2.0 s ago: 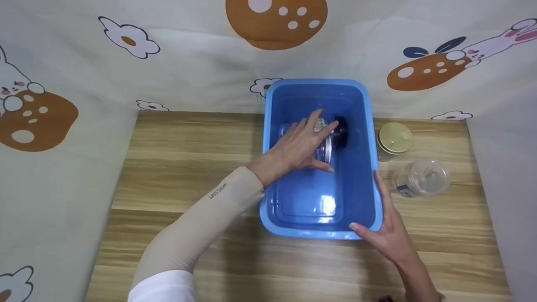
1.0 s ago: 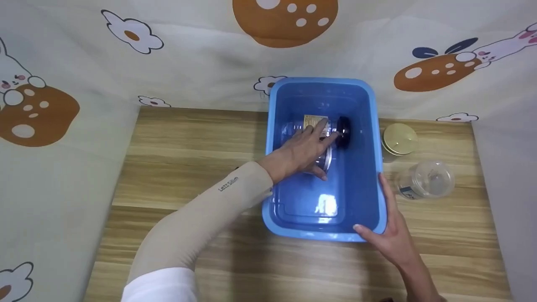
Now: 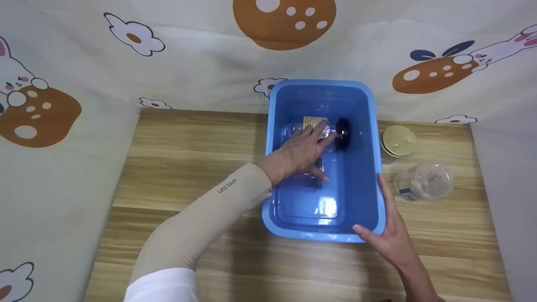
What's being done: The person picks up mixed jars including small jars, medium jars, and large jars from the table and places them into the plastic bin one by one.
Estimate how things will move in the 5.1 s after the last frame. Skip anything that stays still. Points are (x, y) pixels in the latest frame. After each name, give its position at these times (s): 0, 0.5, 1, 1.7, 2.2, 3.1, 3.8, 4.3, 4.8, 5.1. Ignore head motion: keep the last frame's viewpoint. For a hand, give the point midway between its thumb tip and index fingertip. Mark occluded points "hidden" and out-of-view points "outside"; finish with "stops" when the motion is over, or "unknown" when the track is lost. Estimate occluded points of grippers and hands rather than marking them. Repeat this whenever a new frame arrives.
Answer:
clear jar with silver rim: (302, 173) (301, 201) stops
left hand: (330, 160) (331, 159) (333, 157) (327, 147) (321, 145) (298, 151) (289, 154) (286, 162) (287, 170) (285, 167)
right hand: (364, 206) (365, 204) (372, 201) (372, 197) (377, 187) (396, 183) (409, 179) (419, 178) (424, 177) (425, 177)

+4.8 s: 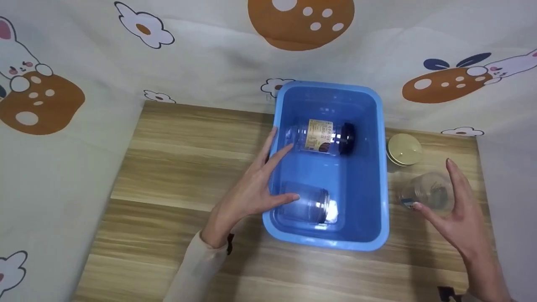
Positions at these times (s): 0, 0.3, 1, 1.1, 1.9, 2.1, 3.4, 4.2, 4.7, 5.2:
left hand: (291, 173) (290, 170) (291, 166) (289, 165) (284, 162) stops

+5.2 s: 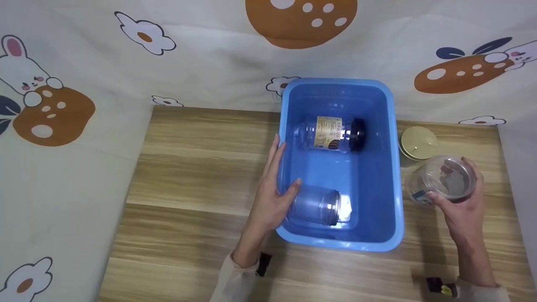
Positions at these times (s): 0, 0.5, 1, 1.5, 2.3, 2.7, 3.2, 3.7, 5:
clear wide jar with teal label: (441, 180) (442, 177) (444, 176) (445, 176) (439, 172) (437, 173) (433, 171) (428, 170) (393, 160)
right hand: (441, 179) (442, 176) (451, 174) (451, 173) (446, 168) (446, 166) (441, 167) (433, 169) (385, 166)

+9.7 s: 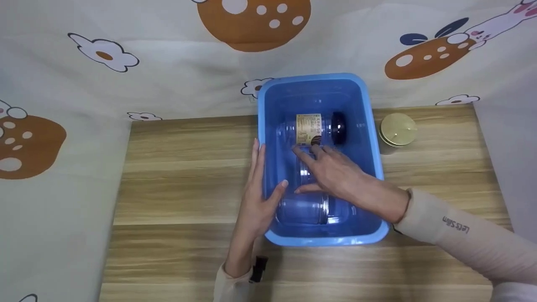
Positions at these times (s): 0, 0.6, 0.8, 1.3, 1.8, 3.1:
right hand: (290, 171) (292, 172) (292, 172) (295, 167) (295, 167) (309, 160)

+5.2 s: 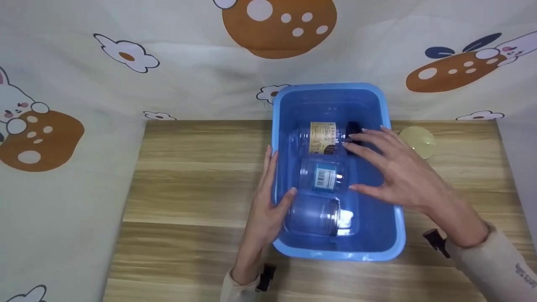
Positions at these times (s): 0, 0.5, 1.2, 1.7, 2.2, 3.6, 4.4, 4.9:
right hand: (344, 170) (352, 168) (370, 164) (372, 161) (378, 161) (399, 152) (406, 150) (404, 151)

